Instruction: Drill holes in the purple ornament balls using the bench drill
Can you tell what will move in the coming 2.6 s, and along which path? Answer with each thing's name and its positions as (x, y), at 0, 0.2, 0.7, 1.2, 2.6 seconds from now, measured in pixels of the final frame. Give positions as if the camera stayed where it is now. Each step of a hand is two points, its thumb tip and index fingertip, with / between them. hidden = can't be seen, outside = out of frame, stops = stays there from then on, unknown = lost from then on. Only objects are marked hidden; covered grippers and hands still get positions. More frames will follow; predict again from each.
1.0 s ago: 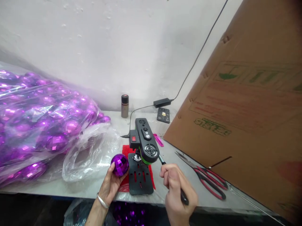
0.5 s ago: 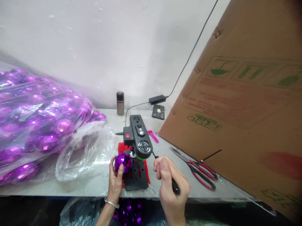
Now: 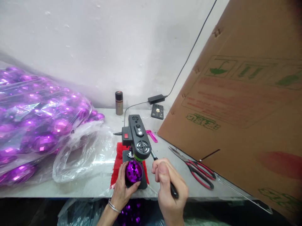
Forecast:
bench drill lever handle: (167, 178) (167, 179) (168, 180) (168, 185) (167, 186)
left hand: (136, 180)/(127, 163) (136, 179)/(128, 161) (138, 177)/(131, 159) (140, 176)/(133, 159) (140, 178)/(134, 161)
right hand: (159, 165)/(156, 184) (160, 165)/(155, 184) (160, 167)/(154, 183) (160, 167)/(154, 183) (163, 175)/(154, 191)

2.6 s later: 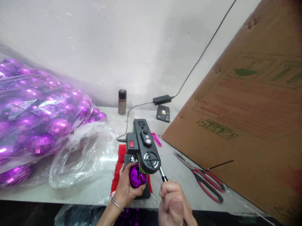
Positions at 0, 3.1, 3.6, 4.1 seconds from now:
large plastic bag of purple ornaments: (42, 122) hidden outside hidden
bench drill lever handle: (175, 202) (166, 176) stops

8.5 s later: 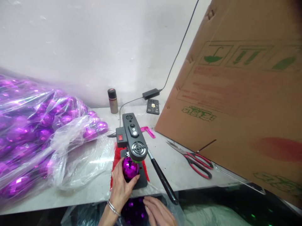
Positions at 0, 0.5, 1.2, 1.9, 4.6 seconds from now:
purple faceted ornament ball: (130, 168) (135, 169) (137, 169) (137, 169) hidden
bench drill lever handle: (163, 181) (163, 181) (168, 186) (168, 187) (167, 180)
left hand: (134, 173)/(125, 158) (139, 175)/(130, 159) (141, 175)/(133, 159) (141, 174)/(133, 159) (109, 209)/(117, 202)

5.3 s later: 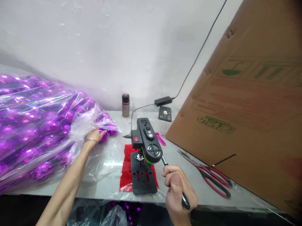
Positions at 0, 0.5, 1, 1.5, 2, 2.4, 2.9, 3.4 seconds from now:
purple faceted ornament ball: (102, 134) (110, 149) (131, 168) (137, 172) (143, 172) stops
bench drill lever handle: (177, 186) (177, 185) (181, 180) (180, 183) (181, 185) (178, 189) stops
left hand: (105, 129)/(100, 132) (113, 145)/(113, 146) (127, 163)/(130, 161) (143, 180)/(131, 164) (148, 181)/(137, 161) stops
right hand: (173, 173)/(167, 191) (172, 170)/(169, 190) (174, 163)/(170, 184) (173, 168)/(168, 186) (173, 170)/(167, 186) (175, 176)/(167, 192) (175, 177)/(167, 193) (173, 178)/(167, 192)

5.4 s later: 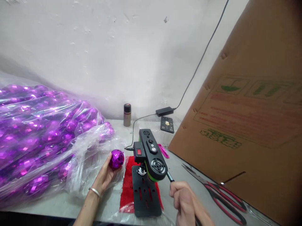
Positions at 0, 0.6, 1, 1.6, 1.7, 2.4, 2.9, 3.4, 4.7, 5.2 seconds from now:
purple faceted ornament ball: (117, 159) (136, 186) (145, 191) (146, 193) (146, 193) (147, 193) (147, 192) (148, 192) outside hidden
bench drill lever handle: (186, 205) (190, 209) (190, 209) (186, 217) (186, 217) (186, 218) (185, 217) (184, 216) (188, 212) (186, 213)
left hand: (114, 150)/(116, 151) (140, 192)/(131, 175) (146, 199)/(139, 178) (151, 203)/(142, 178) (151, 203)/(142, 178) (152, 203)/(143, 178) (152, 203)/(144, 178) (152, 203)/(143, 177) outside (108, 141)/(108, 140)
right hand: (180, 189)/(176, 215) (181, 187)/(177, 213) (182, 189)/(175, 212) (178, 200)/(172, 217) (179, 201)/(171, 218) (179, 205)/(171, 220) (179, 203)/(172, 220) (179, 202)/(172, 221) (182, 192)/(176, 217) (181, 194)/(175, 217)

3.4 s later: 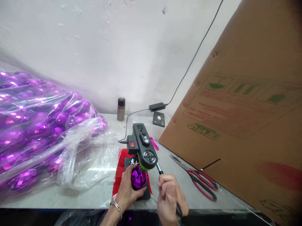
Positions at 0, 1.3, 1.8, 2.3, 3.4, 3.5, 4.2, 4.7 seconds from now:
purple faceted ornament ball: (139, 178) (141, 222) hidden hidden hidden hidden hidden hidden
purple faceted ornament ball: hidden hidden hidden (99, 132) (133, 177) (133, 177) (137, 178) (137, 179)
bench drill lever handle: (171, 195) (174, 190) (173, 191) (172, 189) (177, 188) (177, 188) (178, 190) (173, 195)
left hand: (142, 187)/(136, 166) outside/(136, 210) (102, 134)/(101, 133) (105, 131)/(102, 129) (136, 184)/(126, 167) (136, 185)/(126, 168) (140, 185)/(132, 166) (141, 188)/(133, 167)
right hand: (168, 183)/(161, 199) (170, 175)/(164, 196) (170, 177)/(163, 196) (171, 179)/(163, 199) (171, 171)/(165, 192) (171, 171)/(165, 192) (171, 173)/(166, 195) (169, 181)/(162, 199)

